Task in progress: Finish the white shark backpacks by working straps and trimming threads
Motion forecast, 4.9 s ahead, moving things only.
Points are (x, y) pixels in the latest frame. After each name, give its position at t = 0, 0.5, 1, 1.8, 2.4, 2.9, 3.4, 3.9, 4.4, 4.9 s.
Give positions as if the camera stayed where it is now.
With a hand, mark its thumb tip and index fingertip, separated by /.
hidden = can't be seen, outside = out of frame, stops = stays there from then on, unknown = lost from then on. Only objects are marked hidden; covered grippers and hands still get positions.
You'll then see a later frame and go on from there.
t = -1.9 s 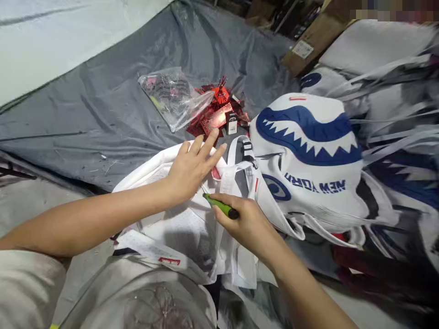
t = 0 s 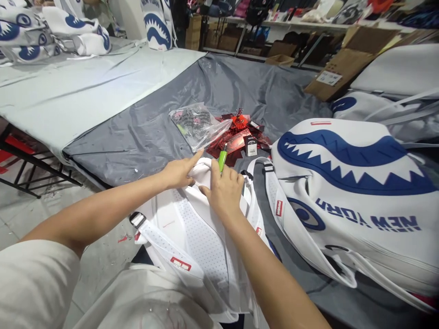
white shark backpack: (195, 233) (196, 233) (197, 234) (196, 233) (197, 234) (189, 235) (199, 214) (194, 195) (195, 203) (198, 237)
green pen-shaped tool: (222, 160) (217, 200) (210, 201) (210, 199) (210, 200) (210, 201) (219, 176) (224, 159) (229, 146) (267, 202)
black and pink card: hidden hidden hidden hidden hidden hidden hidden hidden (204, 138) (232, 185)
left hand: (192, 181)/(201, 151) (194, 180)/(203, 151) (195, 180)/(203, 152) (194, 179)/(203, 153) (193, 180)/(202, 154) (193, 181)/(201, 155) (188, 185)/(201, 161) (186, 190)/(202, 163) (188, 185)/(201, 162) (193, 184)/(201, 155)
right hand: (206, 181)/(214, 160) (208, 197)/(203, 194) (203, 198)/(200, 191) (204, 199)/(201, 194) (205, 202)/(199, 195) (207, 204)/(199, 198) (228, 154)/(222, 147) (203, 139)/(204, 136) (210, 145)/(208, 148) (250, 188)/(243, 187)

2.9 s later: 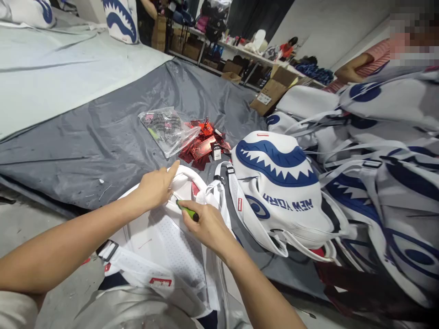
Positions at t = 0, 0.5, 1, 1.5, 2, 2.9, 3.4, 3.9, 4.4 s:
white shark backpack: (168, 247) (177, 222) (170, 199) (172, 209) (177, 248) (167, 257) (173, 248) (182, 253) hidden
green pen-shaped tool: (188, 211) (193, 183) (196, 165) (199, 153) (237, 210) (213, 220) (243, 234) (254, 273) hidden
black and pink card: hidden hidden hidden (176, 144) (209, 197) hidden hidden hidden hidden
left hand: (169, 191)/(176, 164) (165, 195)/(176, 169) (162, 201)/(177, 172) (165, 195)/(176, 171) (170, 194)/(176, 164) (166, 217)/(168, 173) (165, 204)/(170, 172) (172, 208)/(169, 183) unknown
right hand: (185, 214)/(177, 209) (199, 160)/(194, 153) (175, 145)/(176, 142) (182, 152)/(180, 154) (224, 199)/(218, 197) (177, 206)/(174, 203) (204, 223)/(200, 225) (242, 279)/(242, 259) outside

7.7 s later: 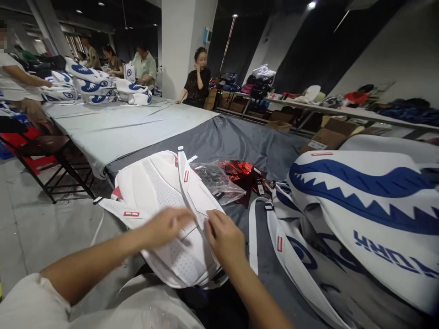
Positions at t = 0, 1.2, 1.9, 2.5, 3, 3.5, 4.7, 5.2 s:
white shark backpack: (168, 215) (205, 224) (215, 220) (208, 215) (226, 229) (255, 251) (226, 226) (213, 226)
green pen-shaped tool: hidden (248, 263) (244, 233) (253, 220) (247, 208) (242, 196) (263, 260) (270, 245)
left hand: (188, 228)/(191, 225) (210, 216)/(197, 211) (212, 212)/(213, 210) (210, 207)/(208, 210) unknown
right hand: (204, 221)/(201, 216) (238, 255)/(242, 245) (238, 227)/(232, 226) (230, 219)/(226, 223) unknown

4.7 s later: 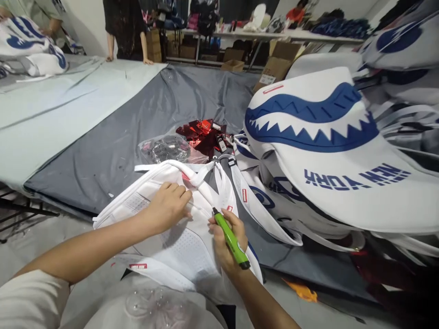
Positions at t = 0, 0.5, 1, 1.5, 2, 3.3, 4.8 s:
white shark backpack: (178, 228) (176, 216) (171, 213) (169, 208) (167, 210) (173, 249) (179, 239)
green pen-shaped tool: (230, 238) (234, 218) (224, 209) (222, 208) (221, 200) (192, 247) (188, 202)
left hand: (192, 210)/(188, 200) (194, 208)/(193, 211) (193, 209)/(193, 211) (190, 209)/(193, 213) (189, 211)/(193, 213) (174, 201)/(186, 175) (167, 201)/(180, 175)
right hand: (218, 226)/(225, 211) (213, 207)/(212, 211) (206, 203)/(207, 208) (203, 202)/(207, 206) (201, 200)/(205, 206) (185, 227)/(179, 217) (189, 205)/(187, 183)

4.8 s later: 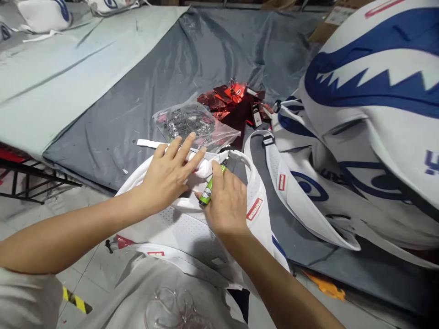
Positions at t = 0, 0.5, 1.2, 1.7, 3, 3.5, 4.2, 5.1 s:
white shark backpack: (199, 228) (193, 225) (184, 227) (184, 228) (183, 231) (186, 240) (190, 248) (186, 238)
green pen-shaped tool: (211, 186) (196, 183) (196, 196) (194, 199) (191, 200) (180, 208) (174, 211) (173, 183)
left hand: (185, 183)/(204, 151) (176, 185)/(182, 148) (176, 182)/(181, 150) (175, 182)/(181, 150) (175, 185)/(181, 151) (170, 183)/(179, 146) (172, 185)/(186, 146) (150, 187)/(147, 154)
right hand: (212, 190)/(212, 162) (200, 186)/(197, 163) (188, 197)/(185, 190) (188, 202)/(179, 196) (189, 202)/(180, 197) (185, 206)/(178, 200) (182, 217)/(174, 216) (171, 190)/(178, 188)

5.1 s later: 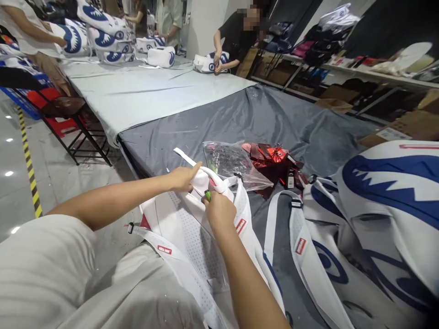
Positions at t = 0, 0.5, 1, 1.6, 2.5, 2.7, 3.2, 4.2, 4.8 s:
white shark backpack: (202, 242) (206, 231) (199, 228) (201, 227) (201, 228) (200, 227) (197, 225) (210, 225) (197, 243)
green pen-shaped tool: (209, 195) (232, 195) (205, 199) (204, 200) (202, 201) (201, 200) (260, 208) hidden hidden
left hand: (191, 188)/(201, 164) (194, 184)/(202, 165) (193, 184)/(203, 166) (194, 184)/(203, 165) (193, 184)/(203, 166) (193, 184)/(203, 165) (195, 182)/(203, 165) (195, 181)/(203, 166) (229, 196)/(219, 196)
right hand: (205, 199)/(209, 200) (226, 183)/(225, 190) (201, 199)/(198, 191) (200, 200)/(195, 192) (199, 201)/(194, 193) (199, 201)/(194, 192) (244, 193)/(238, 189) (240, 189)/(236, 189) (248, 222)/(236, 201)

